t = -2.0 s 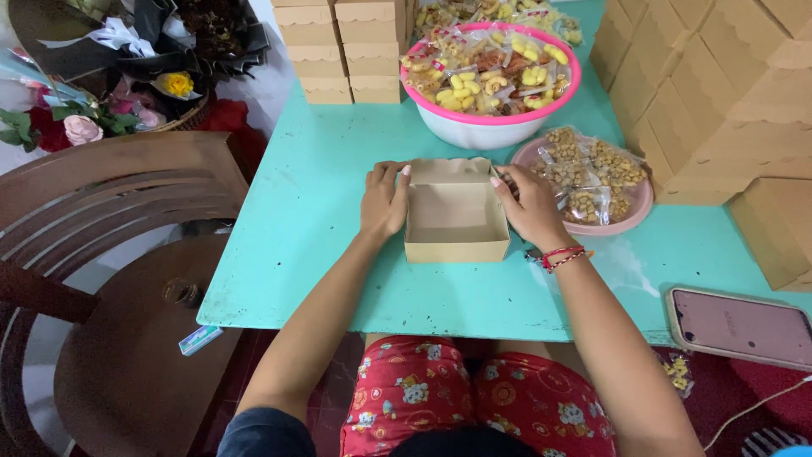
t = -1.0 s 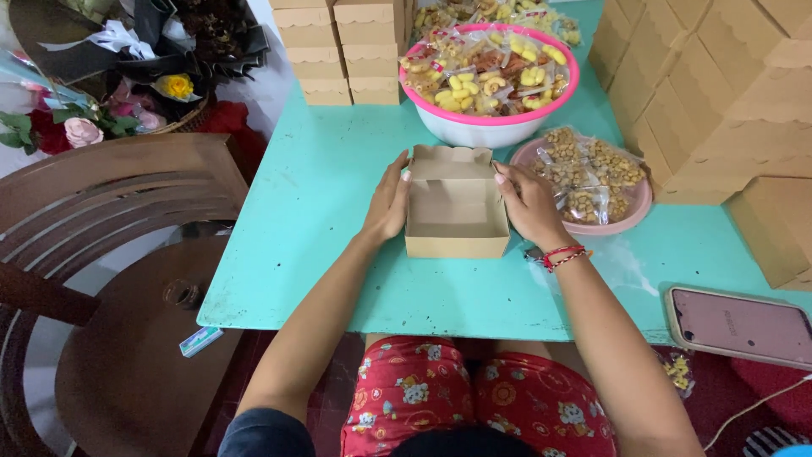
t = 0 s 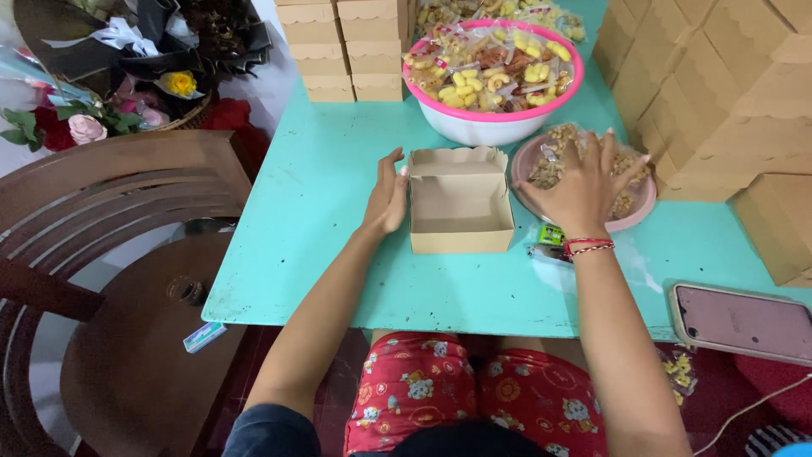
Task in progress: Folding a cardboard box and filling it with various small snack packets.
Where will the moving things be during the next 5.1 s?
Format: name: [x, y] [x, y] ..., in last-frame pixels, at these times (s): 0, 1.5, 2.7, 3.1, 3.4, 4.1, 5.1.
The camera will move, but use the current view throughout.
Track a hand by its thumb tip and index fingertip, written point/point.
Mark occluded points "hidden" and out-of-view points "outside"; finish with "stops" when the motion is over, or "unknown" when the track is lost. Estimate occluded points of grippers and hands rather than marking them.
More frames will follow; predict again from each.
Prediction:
red-orange snack packet: hidden [534, 88] [472, 150] stops
left hand: [402, 167]/[401, 150] [414, 174]/[410, 157] [470, 159]/[460, 156] [472, 166]/[464, 161] [478, 162]/[471, 157] [476, 162]/[471, 156] [480, 163]/[473, 150]
right hand: [521, 174]/[567, 146] [535, 89]/[534, 88] [474, 170]/[480, 155] [477, 168]/[484, 169] [475, 166]/[484, 167] [474, 167]/[479, 170] [483, 161]/[492, 158]

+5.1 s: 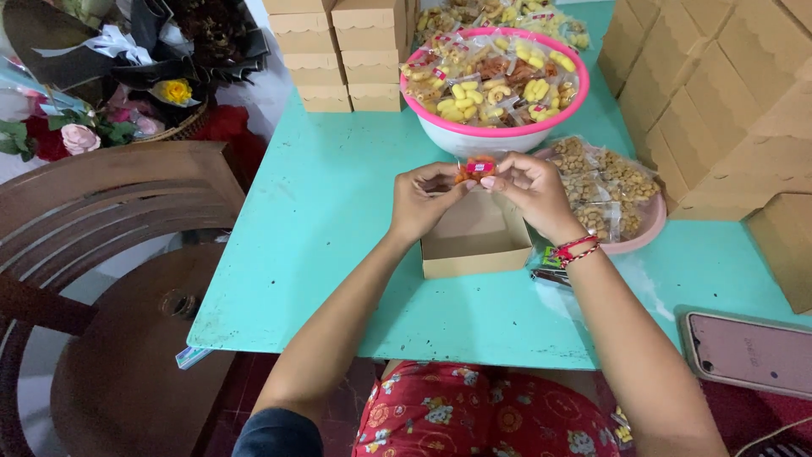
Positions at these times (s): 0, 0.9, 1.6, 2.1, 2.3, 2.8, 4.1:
left hand: [480, 183]/[472, 169] [479, 185]/[468, 174] [473, 181]/[469, 178] [470, 184]/[467, 184] stops
right hand: [484, 180]/[493, 178] [482, 180]/[493, 174] [478, 186]/[482, 183] [479, 186]/[486, 194] stops

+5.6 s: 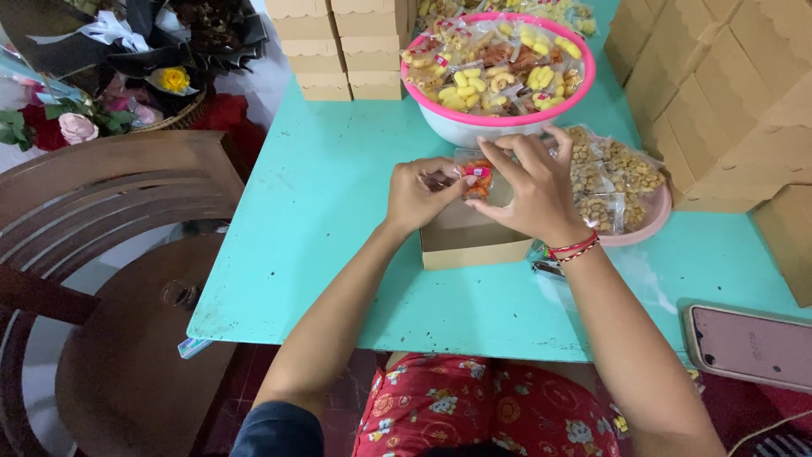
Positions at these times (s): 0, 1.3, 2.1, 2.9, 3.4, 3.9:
red-orange snack packet: [476, 176] [441, 230] [442, 224] [445, 230] stops
left hand: [472, 182]/[461, 175] [408, 148]/[419, 137] [406, 147]/[422, 139] [412, 153]/[429, 143] [412, 150]/[430, 142] [402, 149]/[422, 135]
right hand: [474, 196]/[478, 144] [455, 247]/[449, 213] [456, 239]/[449, 218] [515, 95]/[499, 78] [523, 67]/[514, 62] [524, 46]/[512, 43]

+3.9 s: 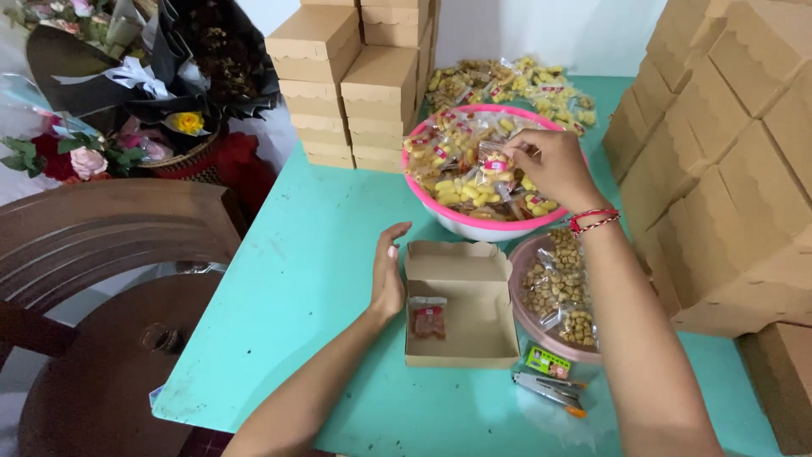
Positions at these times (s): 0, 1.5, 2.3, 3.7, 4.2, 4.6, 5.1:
ring-shaped snack packet: [496, 164] [456, 271] [461, 268] [451, 316] [456, 318] stops
left hand: [387, 245]/[411, 226] [454, 287]/[449, 281] [459, 295]/[452, 280] [398, 240]/[394, 224] [404, 245]/[400, 228] [407, 245]/[404, 230] [411, 247]/[409, 233]
right hand: [514, 157]/[503, 154] [450, 300]/[458, 287] [462, 290]/[475, 287] [461, 340]/[448, 304] [459, 334]/[451, 301] [468, 342]/[479, 310] [471, 342]/[463, 308]

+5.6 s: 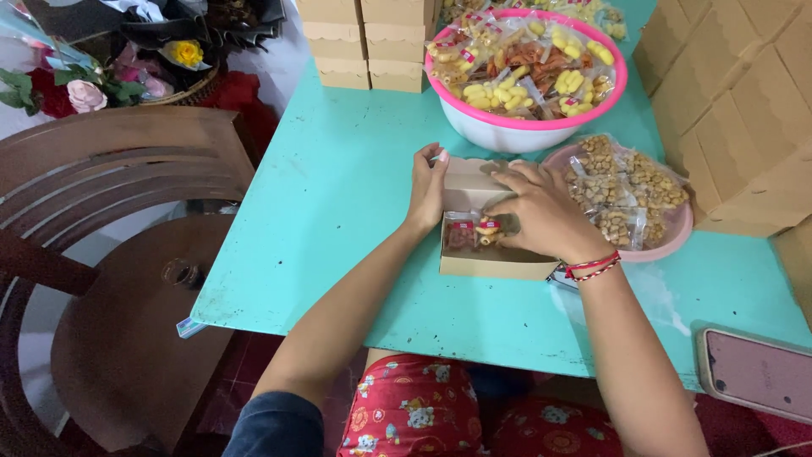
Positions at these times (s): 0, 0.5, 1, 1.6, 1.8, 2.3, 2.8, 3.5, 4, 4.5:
yellow puff snack packet: hidden hidden hidden hidden hidden hidden [515, 92] [497, 128] [483, 153] [505, 170]
left hand: [444, 153]/[436, 146] [445, 153]/[437, 147] [442, 152]/[436, 147] [449, 154]/[432, 142] [444, 153]/[425, 139] [445, 153]/[431, 140] [444, 154]/[431, 143] [488, 167]/[476, 125] [486, 172]/[486, 131] [503, 191]/[494, 146]
right hand: [503, 243]/[495, 216] [501, 246]/[491, 217] [499, 247]/[489, 217] [453, 157]/[441, 109] [444, 135]/[438, 96] [490, 85]/[485, 55] [502, 111]/[517, 88] [501, 129]/[515, 114] [494, 185]/[506, 134] [502, 185]/[517, 145]

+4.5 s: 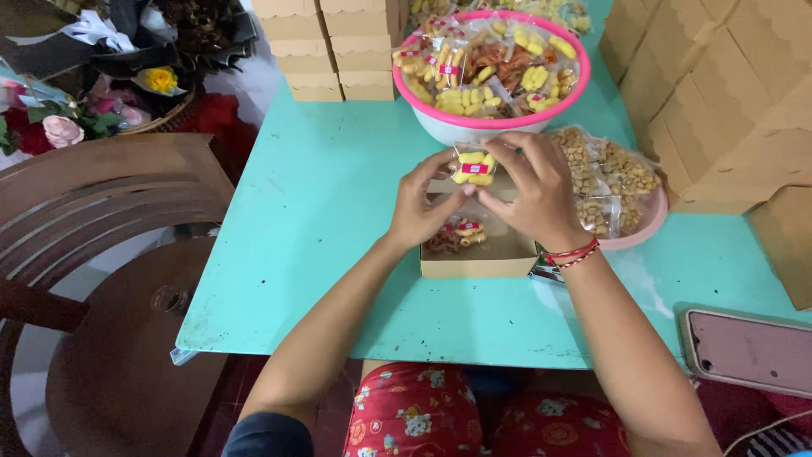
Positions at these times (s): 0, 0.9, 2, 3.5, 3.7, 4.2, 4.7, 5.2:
yellow puff snack packet: [475, 168] [473, 171] [472, 176] [467, 179] [465, 177] [467, 181] [473, 191] [492, 228]
left hand: [475, 189]/[463, 145] [471, 193]/[460, 136] [464, 191]/[462, 162] [468, 186]/[458, 138] [462, 183]/[450, 134] [469, 189]/[455, 135] [445, 161]/[435, 124] [431, 157]/[407, 153]
right hand: [474, 183]/[482, 142] [479, 182]/[480, 151] [479, 188]/[479, 160] [471, 195]/[475, 158] [468, 199]/[470, 152] [470, 196]/[473, 151] [479, 210]/[477, 163] [506, 246]/[496, 217]

